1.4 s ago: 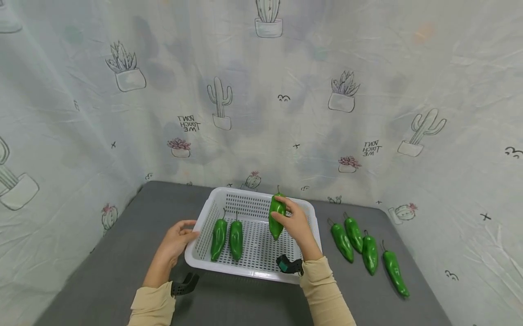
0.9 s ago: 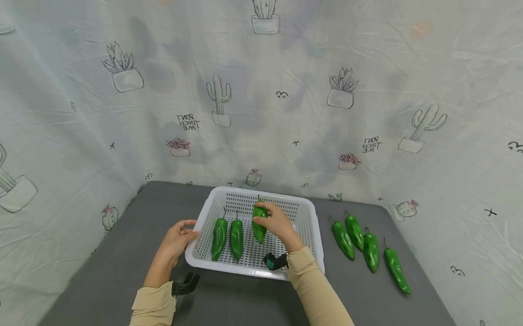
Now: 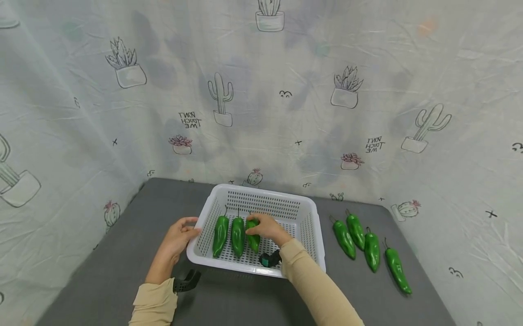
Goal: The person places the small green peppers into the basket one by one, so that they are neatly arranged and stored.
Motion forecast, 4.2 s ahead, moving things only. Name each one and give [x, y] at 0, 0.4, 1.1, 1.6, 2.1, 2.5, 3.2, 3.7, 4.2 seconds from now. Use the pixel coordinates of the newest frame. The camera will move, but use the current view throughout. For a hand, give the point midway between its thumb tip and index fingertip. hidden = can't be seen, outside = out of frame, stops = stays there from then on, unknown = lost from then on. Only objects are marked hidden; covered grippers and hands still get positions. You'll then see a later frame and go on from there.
right hand: [243, 227] [241, 232] [238, 234] [239, 230] [247, 215] [263, 204] [336, 198] [379, 228] [389, 249]

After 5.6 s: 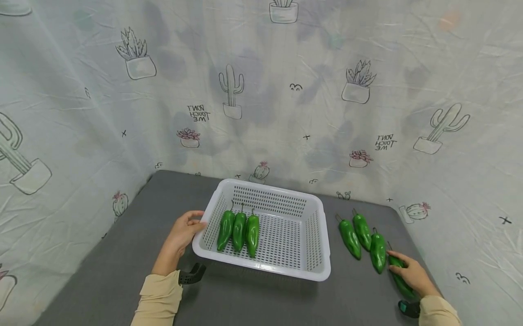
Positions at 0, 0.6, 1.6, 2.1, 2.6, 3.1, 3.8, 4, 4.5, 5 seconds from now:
small green pepper: [401, 276] [397, 265] [361, 229] [340, 216] [315, 209] [294, 211] [275, 224] [274, 226] [271, 231] [269, 234]
right hand: [388, 260] [387, 248] [351, 216] [330, 204] [304, 197] [283, 200] [262, 212] [259, 214] [258, 222] [258, 226]

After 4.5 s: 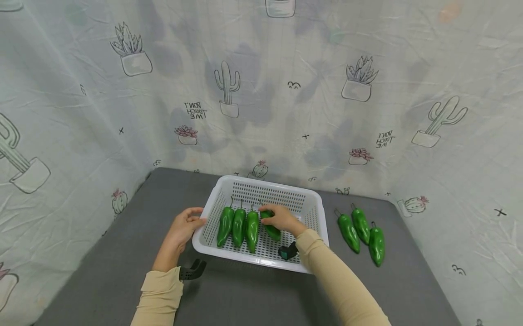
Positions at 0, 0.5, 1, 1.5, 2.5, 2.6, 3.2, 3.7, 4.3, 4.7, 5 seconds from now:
right hand: [257, 217] [258, 222] [255, 224] [254, 222] [270, 205] [273, 203] [306, 195] [334, 197] [366, 214] [378, 227] [380, 235]

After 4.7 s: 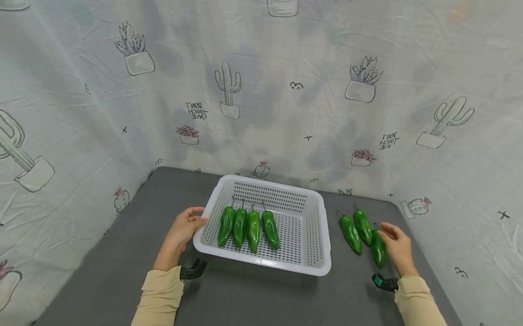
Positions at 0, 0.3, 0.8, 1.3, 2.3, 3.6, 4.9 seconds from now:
small green pepper: [378, 248] [378, 248] [378, 249] [378, 249] [381, 248] [349, 220] [308, 210]
right hand: [381, 229] [383, 237] [377, 240] [375, 241] [382, 240] [351, 209] [307, 200]

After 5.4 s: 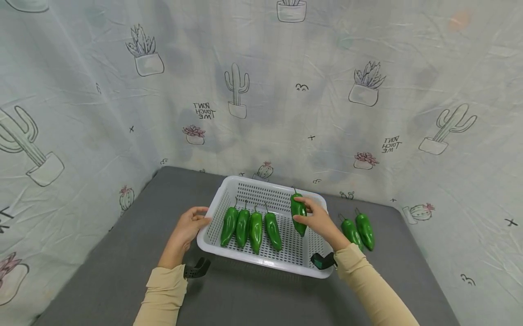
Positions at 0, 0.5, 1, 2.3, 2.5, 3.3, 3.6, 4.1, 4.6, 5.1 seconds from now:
small green pepper: [298, 215] [292, 221] [288, 228] [277, 239] stops
right hand: [292, 208] [284, 216] [279, 223] [272, 230] [272, 231] [275, 226] [282, 215] [302, 195] [327, 194] [345, 206]

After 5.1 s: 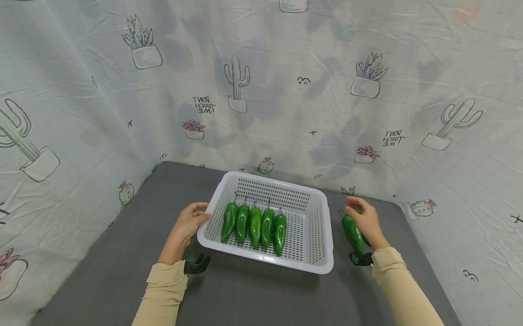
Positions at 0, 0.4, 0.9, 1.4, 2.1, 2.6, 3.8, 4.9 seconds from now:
small green pepper: [366, 227] [366, 227] [366, 228] [366, 227] [365, 226] [367, 229] [367, 227] [358, 208]
right hand: [346, 203] [359, 207] [365, 221] [365, 222] [364, 224] [364, 224] [366, 221] [356, 202]

